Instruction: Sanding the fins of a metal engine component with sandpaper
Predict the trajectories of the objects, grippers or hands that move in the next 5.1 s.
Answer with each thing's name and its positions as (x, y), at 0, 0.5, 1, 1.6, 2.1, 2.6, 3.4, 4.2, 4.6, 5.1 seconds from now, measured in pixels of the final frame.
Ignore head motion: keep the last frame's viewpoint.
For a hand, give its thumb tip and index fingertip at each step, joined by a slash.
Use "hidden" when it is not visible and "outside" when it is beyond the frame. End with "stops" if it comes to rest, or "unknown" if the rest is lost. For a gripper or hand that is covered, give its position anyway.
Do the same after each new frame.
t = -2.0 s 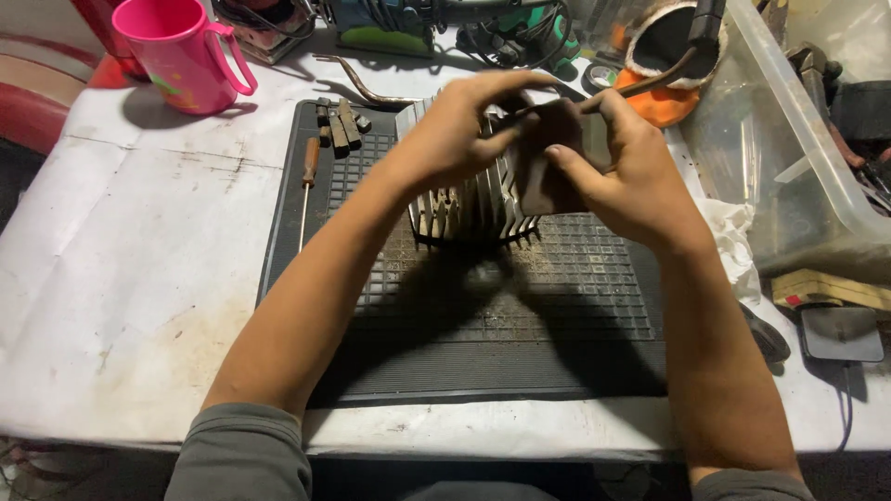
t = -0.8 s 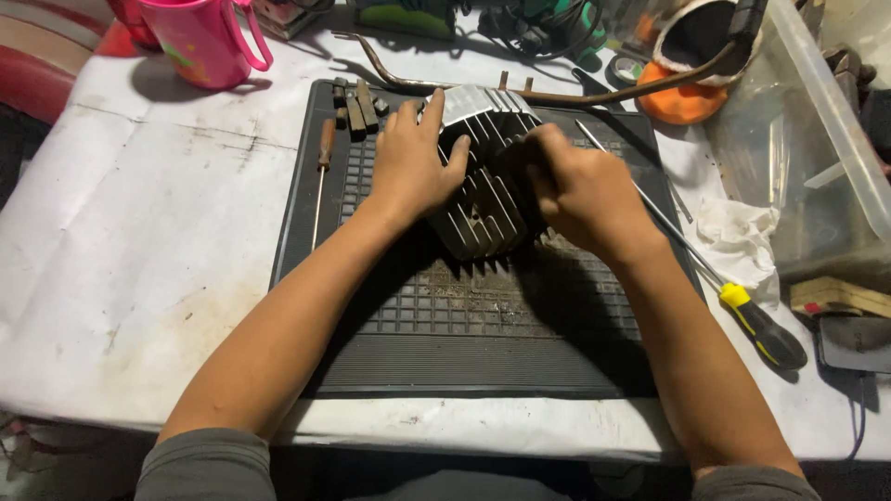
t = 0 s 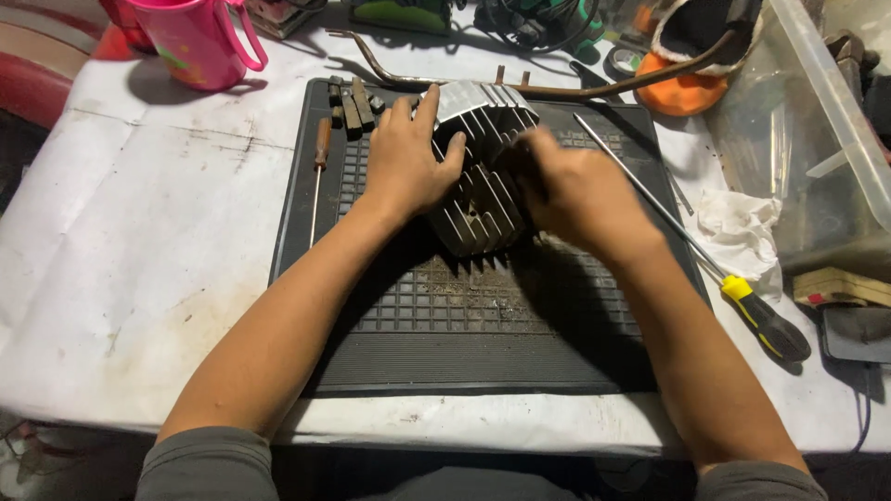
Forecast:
brown sandpaper with gray block: (515, 164) (512, 163) (518, 158) (513, 160) (508, 163) (508, 164) (511, 164) (507, 163) (511, 157) (578, 131)
right hand: (529, 186)/(528, 148) (531, 165)/(506, 139) (531, 171)/(515, 149) (528, 182)/(522, 157) (526, 181)/(520, 146) (520, 179)/(518, 148) (510, 177)/(509, 156) (512, 180)/(512, 156) (519, 172)/(518, 154) (613, 94)/(610, 107)

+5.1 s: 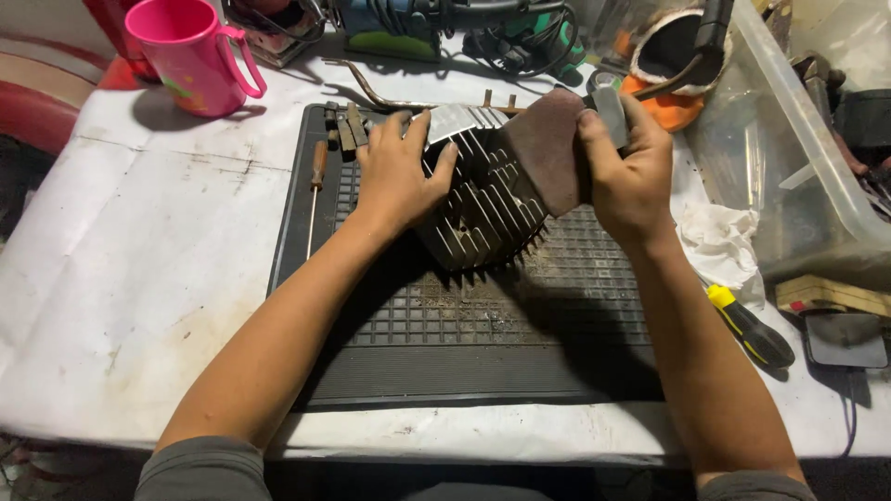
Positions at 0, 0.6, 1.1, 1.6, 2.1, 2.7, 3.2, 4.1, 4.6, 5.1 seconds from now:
finned metal cylinder head: (472, 188) (469, 202) (474, 187) (467, 189) (469, 188) (462, 188) (458, 190) stops
brown sandpaper with gray block: (557, 147) (537, 141) (564, 140) (576, 139) (563, 147) (528, 192) (488, 166) (480, 168) (483, 162) (474, 168)
left hand: (453, 148)/(426, 114) (523, 160)/(518, 167) (475, 169)/(444, 110) (462, 166)/(445, 111) (461, 166)/(445, 112) (455, 174)/(444, 112) (455, 171)/(443, 110) (458, 172)/(465, 126) (446, 186)/(479, 156) (439, 153)/(443, 94)
right hand: (587, 113)/(585, 125) (547, 138)/(557, 117) (562, 139)/(587, 141) (571, 136)/(605, 79) (558, 144)/(589, 94) (529, 190)/(542, 149) (495, 179)/(515, 156) (489, 177)/(506, 156) (481, 168)/(490, 143) (476, 159)/(488, 147)

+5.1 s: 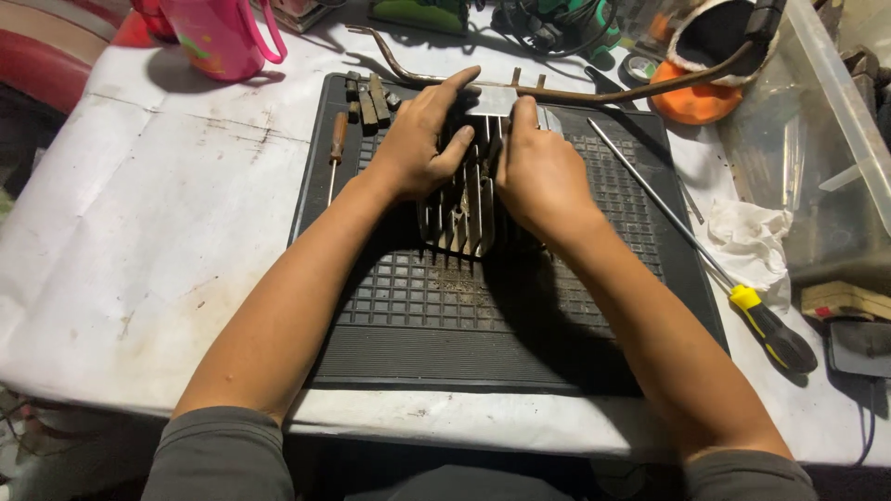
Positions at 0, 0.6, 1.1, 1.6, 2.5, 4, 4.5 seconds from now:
brown sandpaper with gray block: (503, 150) (510, 155) (515, 156) (508, 154) (498, 146) (514, 135) (515, 140)
left hand: (467, 132)/(477, 68) (468, 133)/(478, 75) (467, 133)/(478, 75) (467, 135)/(478, 77) (472, 140)/(483, 90) stops
right hand: (506, 140)/(519, 129) (512, 165)/(522, 150) (513, 173)/(524, 159) (518, 162)/(520, 139) (509, 143)/(509, 123) (504, 150)/(531, 170) (510, 151)/(530, 171)

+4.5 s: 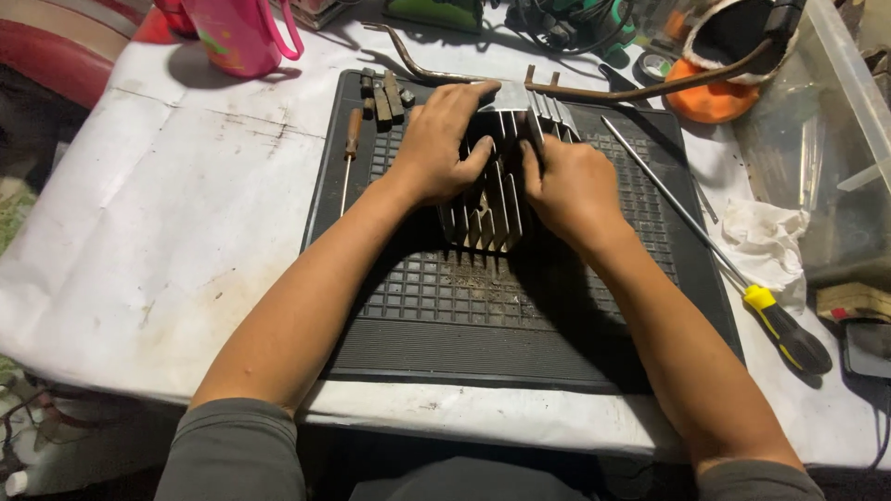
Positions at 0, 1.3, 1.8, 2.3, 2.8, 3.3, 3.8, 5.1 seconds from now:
left hand: (488, 142)/(498, 85) (495, 147)/(481, 78) (497, 148)/(481, 73) stops
right hand: (524, 148)/(544, 168) (541, 164)/(548, 169) (531, 141)/(548, 160) (532, 150)/(550, 165) (542, 165)/(559, 176) (540, 161)/(559, 176) (537, 160)/(547, 167) (544, 154)/(555, 165)

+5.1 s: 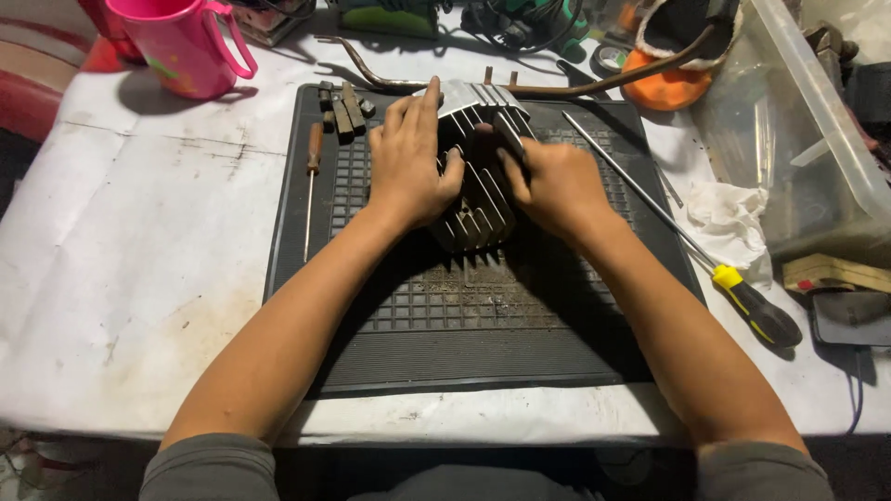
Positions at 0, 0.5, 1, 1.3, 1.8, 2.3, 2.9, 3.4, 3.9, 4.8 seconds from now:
brown sandpaper with gray block: (498, 142) (516, 150) (487, 123) (492, 147) (508, 177) (504, 150) (503, 144) (534, 193) (486, 125) (538, 198)
left hand: (457, 153)/(433, 77) (457, 163)/(468, 97) (459, 166)/(470, 114) (463, 170)/(476, 126) (464, 203)/(497, 148) (460, 175)/(487, 127) (469, 169)/(487, 128) (484, 188)/(515, 173) (466, 165)/(468, 115) (498, 191)/(519, 172)
right hand: (504, 155)/(517, 165) (514, 178)/(538, 189) (490, 141)/(506, 144) (501, 164)/(515, 160) (524, 196)/(535, 202) (510, 175)/(520, 171) (502, 159)/(520, 172) (531, 214)/(526, 203) (486, 143)/(497, 150) (533, 217)/(544, 229)

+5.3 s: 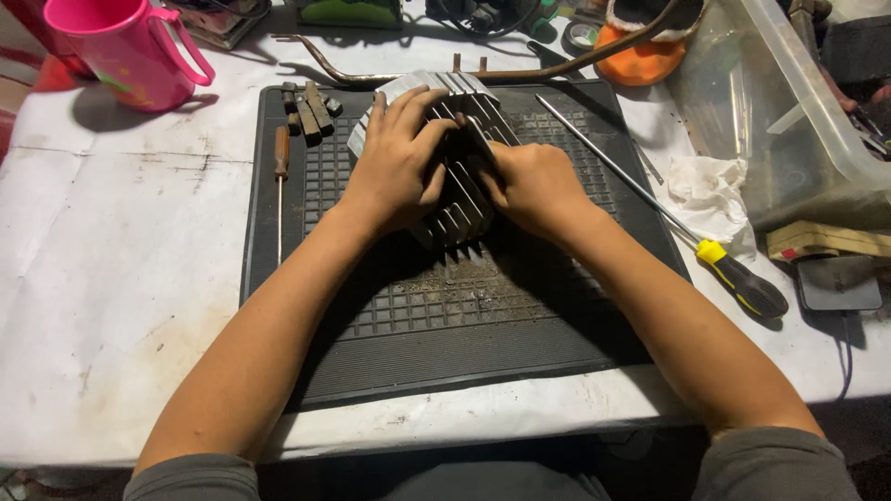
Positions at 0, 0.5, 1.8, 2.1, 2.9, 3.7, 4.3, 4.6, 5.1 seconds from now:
brown sandpaper with gray block: (475, 145) (569, 184) (489, 175) (471, 159) (479, 154) (457, 166) (482, 208) (454, 163) (464, 186)
left hand: (442, 166)/(452, 125) (427, 124)/(402, 81) (403, 119)/(399, 70) (403, 118)/(399, 71) (460, 160)/(474, 128) (415, 121)/(402, 73) stops
right hand: (479, 170)/(490, 166) (583, 186)/(599, 213) (496, 177)/(528, 217) (472, 164)/(501, 202) (466, 169)/(480, 157) (457, 174)/(469, 160) (473, 183)/(479, 170) (472, 181)/(467, 158) (468, 200)/(470, 178)

